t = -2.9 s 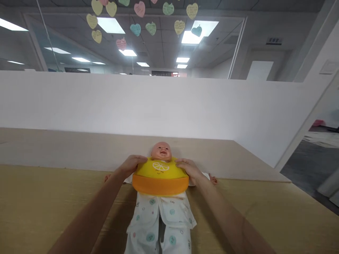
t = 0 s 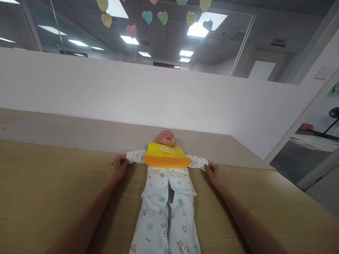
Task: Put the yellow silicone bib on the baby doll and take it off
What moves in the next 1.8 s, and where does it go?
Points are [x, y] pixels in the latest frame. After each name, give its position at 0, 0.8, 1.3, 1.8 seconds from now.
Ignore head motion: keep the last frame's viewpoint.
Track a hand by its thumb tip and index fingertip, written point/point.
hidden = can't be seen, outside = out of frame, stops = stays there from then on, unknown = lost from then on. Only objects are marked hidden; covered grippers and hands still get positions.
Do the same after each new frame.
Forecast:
left hand: [128, 160]/[127, 161] [141, 194]/[145, 186] [143, 194]/[145, 192] [141, 194]/[144, 191]
right hand: [206, 165]/[206, 170] [198, 192]/[194, 180] [186, 196]/[184, 183] [186, 193]/[185, 183]

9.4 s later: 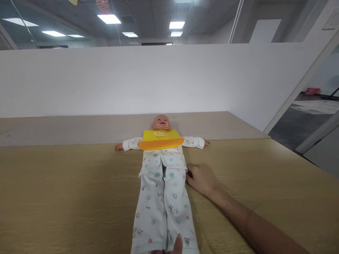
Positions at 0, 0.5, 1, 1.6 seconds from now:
right hand: [186, 173]/[187, 177] [186, 175]/[187, 176] [193, 141]/[191, 140] [172, 124]/[169, 126]

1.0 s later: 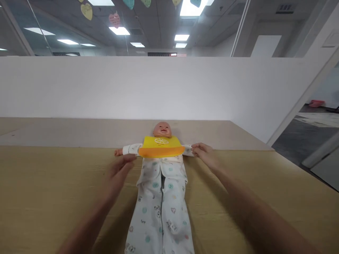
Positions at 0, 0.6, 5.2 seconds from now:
yellow silicone bib with orange pocket: [162, 146] [162, 146] [157, 248]
baby doll in white pajamas: [162, 167] [162, 167] [161, 232]
left hand: [133, 163]/[136, 160] [147, 130]/[149, 134] [155, 192]/[157, 186]
right hand: [193, 150]/[191, 149] [172, 131]/[170, 133] unknown

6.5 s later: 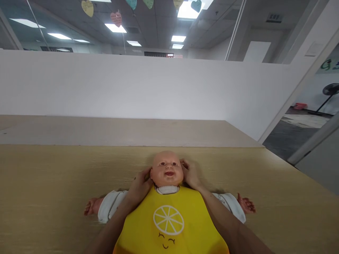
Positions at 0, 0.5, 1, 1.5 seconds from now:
left hand: [153, 179]/[159, 171] [152, 180]/[156, 172] [149, 178]/[153, 172] [150, 171]/[150, 162]
right hand: [178, 162]/[176, 166] [178, 162]/[175, 164] [181, 159]/[180, 162] [184, 167]/[185, 166]

